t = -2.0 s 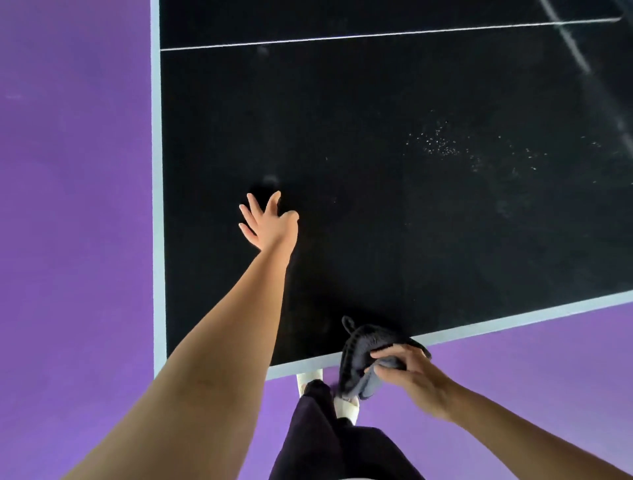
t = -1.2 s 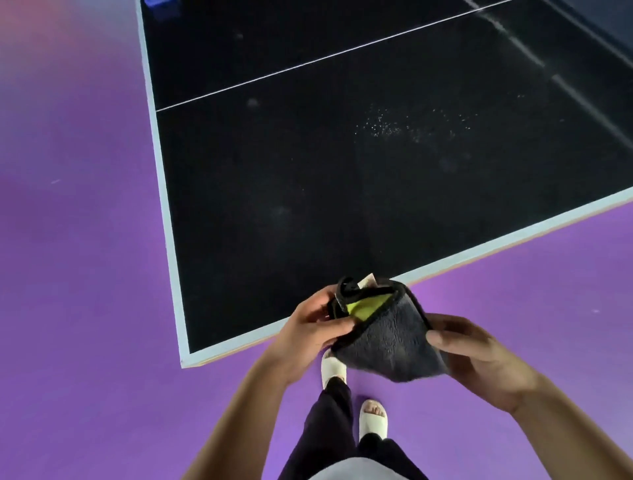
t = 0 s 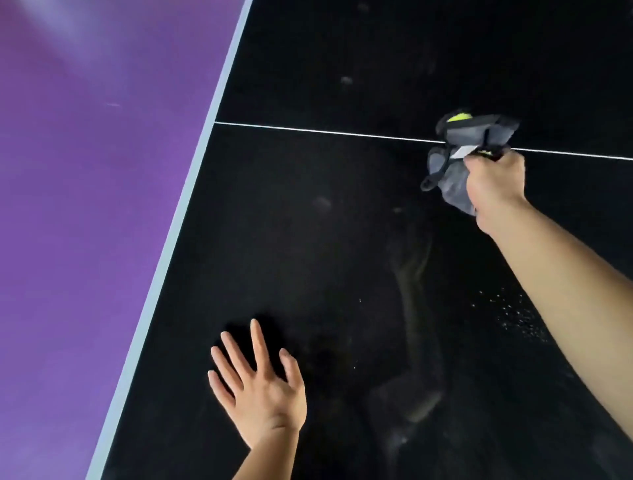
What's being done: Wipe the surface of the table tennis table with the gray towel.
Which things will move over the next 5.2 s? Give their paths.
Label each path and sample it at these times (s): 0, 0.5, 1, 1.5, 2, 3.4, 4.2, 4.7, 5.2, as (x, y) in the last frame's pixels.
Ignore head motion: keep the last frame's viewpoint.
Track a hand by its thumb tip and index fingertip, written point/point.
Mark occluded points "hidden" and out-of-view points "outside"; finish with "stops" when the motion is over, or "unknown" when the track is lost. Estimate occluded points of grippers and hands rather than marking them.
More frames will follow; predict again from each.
gray towel with yellow lining: (467, 158) (364, 199) (358, 443) outside outside outside outside outside outside
left hand: (281, 356)/(250, 328) (278, 355)/(247, 325) (278, 354)/(248, 327) (288, 374)/(262, 336) outside outside outside outside (417, 346)/(382, 313)
right hand: (470, 155)/(466, 150) (358, 219)/(354, 191) (358, 447)/(351, 432) outside outside outside outside outside outside

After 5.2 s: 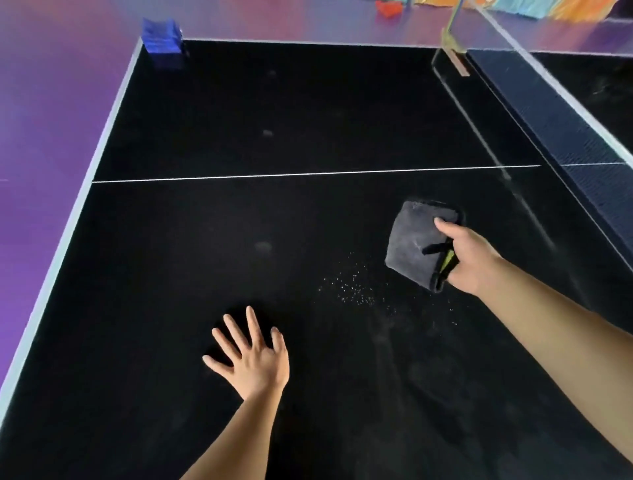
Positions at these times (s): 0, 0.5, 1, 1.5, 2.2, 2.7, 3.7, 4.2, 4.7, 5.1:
gray towel with yellow lining: (422, 242) (336, 181) (305, 224) (320, 352) outside (396, 209) (388, 389) outside (562, 477) (498, 308)
left hand: (272, 329)/(243, 310) (276, 334)/(248, 309) (272, 331)/(244, 312) (268, 336)/(247, 314) (269, 336)/(252, 312) (272, 330)/(249, 307) (271, 331)/(249, 309) (298, 375)/(295, 343) (384, 343)/(361, 313) (378, 346)/(355, 318)
right hand: (431, 218)/(423, 225) (319, 186)/(323, 172) (297, 240)/(289, 220) (303, 371)/(289, 347) outside (399, 184)/(398, 196) (384, 422)/(366, 398) outside (609, 463)/(567, 447) (508, 290)/(502, 292)

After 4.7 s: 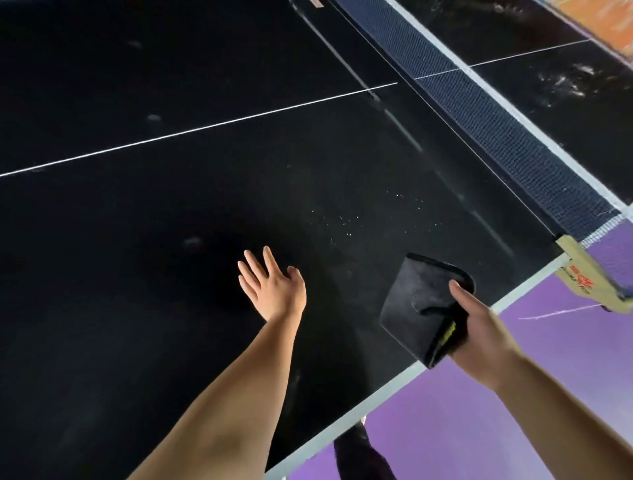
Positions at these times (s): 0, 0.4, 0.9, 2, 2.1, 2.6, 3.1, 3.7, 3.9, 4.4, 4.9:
gray towel with yellow lining: (425, 307) (376, 207) (296, 117) (400, 398) (431, 424) (435, 195) (346, 129) (332, 183) (384, 259) (470, 347) (474, 220)
left hand: (289, 269)/(263, 251) (288, 274)/(261, 258) (287, 275)/(261, 258) (308, 282)/(285, 265) (323, 288)/(297, 271) (332, 269)/(302, 270) (328, 270)/(297, 270) (326, 273)/(295, 272) (327, 272)/(295, 272) (336, 281)/(309, 273) (367, 236)/(342, 223)
right hand: (449, 282)/(427, 285) (378, 188)/(376, 193) (278, 124)/(276, 113) (410, 422)/(381, 403) (431, 435)/(408, 422) (430, 174)/(426, 180) (330, 139)/(325, 128) (338, 205)/(316, 195) (399, 279)/(371, 275) (477, 335)/(468, 346) (475, 209)/(463, 210)

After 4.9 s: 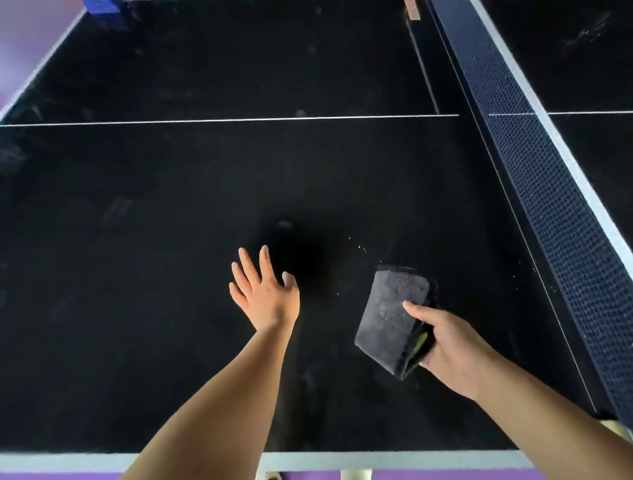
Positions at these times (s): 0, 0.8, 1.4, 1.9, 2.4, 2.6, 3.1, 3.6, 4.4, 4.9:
gray towel with yellow lining: (394, 320) (337, 126) (338, 229) outside (486, 447) (430, 356) (424, 138) (378, 155) (395, 428) (501, 308)
left hand: (283, 279)/(262, 253) (286, 279)/(267, 257) (286, 279)/(266, 255) (285, 278)/(268, 256) (329, 264)/(313, 234) (334, 257)/(316, 233) (333, 257)/(313, 233) (332, 257)/(313, 233) (342, 263)/(319, 236) (373, 234)/(350, 211)
right hand: (399, 304)/(391, 298) (328, 132)/(332, 123) (336, 247)/(321, 227) outside (507, 424)/(479, 403) (447, 330)/(420, 336) (420, 140)/(423, 146) (369, 170)/(356, 155) (379, 456)/(370, 418) (518, 281)/(505, 279)

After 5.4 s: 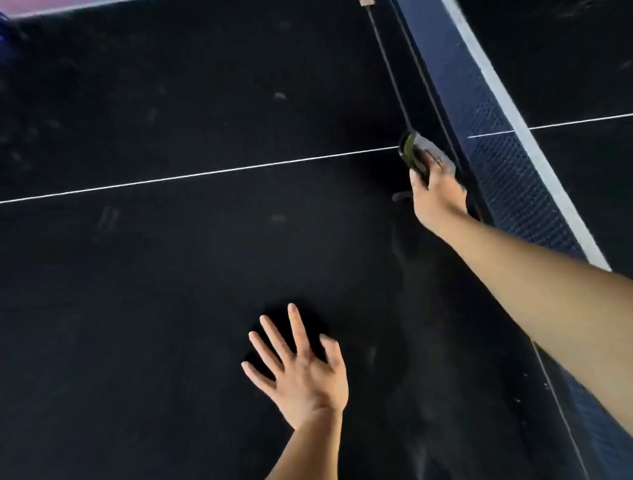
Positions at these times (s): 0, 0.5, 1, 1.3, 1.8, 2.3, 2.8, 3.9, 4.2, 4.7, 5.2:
gray towel with yellow lining: (425, 156) (400, 171) (511, 365) outside outside (471, 204) (446, 371) (375, 447) outside hidden hidden
left hand: (321, 339)/(288, 309) (320, 340)/(288, 311) (319, 342)/(290, 313) (320, 345)/(291, 314) (323, 344)/(292, 313) (319, 342)/(290, 311) (321, 341)/(291, 311) outside outside unknown
right hand: (413, 171)/(419, 154) (388, 188)/(384, 171) (486, 376)/(495, 339) outside outside (481, 218)/(471, 193) (448, 405)/(429, 374) outside/(365, 443) outside unknown

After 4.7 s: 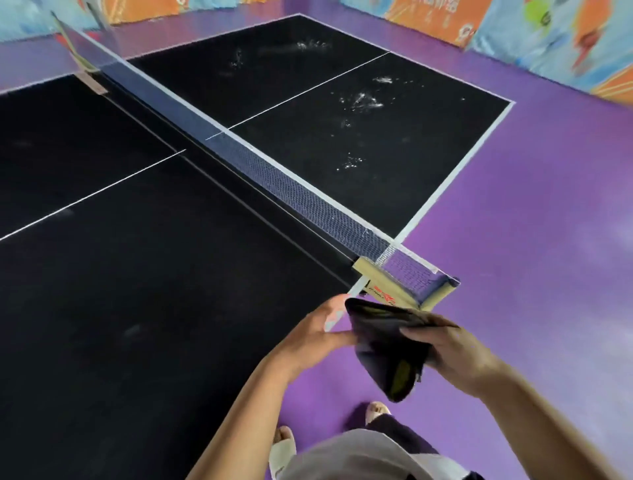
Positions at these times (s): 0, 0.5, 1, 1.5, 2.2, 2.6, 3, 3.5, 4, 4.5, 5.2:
gray towel with yellow lining: (389, 343) (550, 315) (577, 277) (558, 193) (437, 112) (370, 104) (348, 142) (296, 134) (221, 130) (236, 175) (362, 251)
left hand: (365, 334)/(364, 302) (525, 298)/(525, 294) (556, 260)/(553, 257) (532, 188)/(529, 186) (418, 118)/(413, 124) (378, 112)/(365, 120) (345, 137)/(340, 134) (237, 207)/(217, 218) (238, 218)/(217, 223) (238, 218)/(217, 225) (282, 225)/(262, 221)
right hand: (399, 337)/(380, 325) (569, 320)/(553, 319) (603, 256)/(575, 262) (573, 185)/(553, 185) (446, 88)/(440, 102) (383, 83)/(363, 109) (342, 134)/(335, 138) (287, 131)/(286, 133) (231, 128)/(220, 126) (243, 176)/(238, 178) (371, 252)/(356, 256)

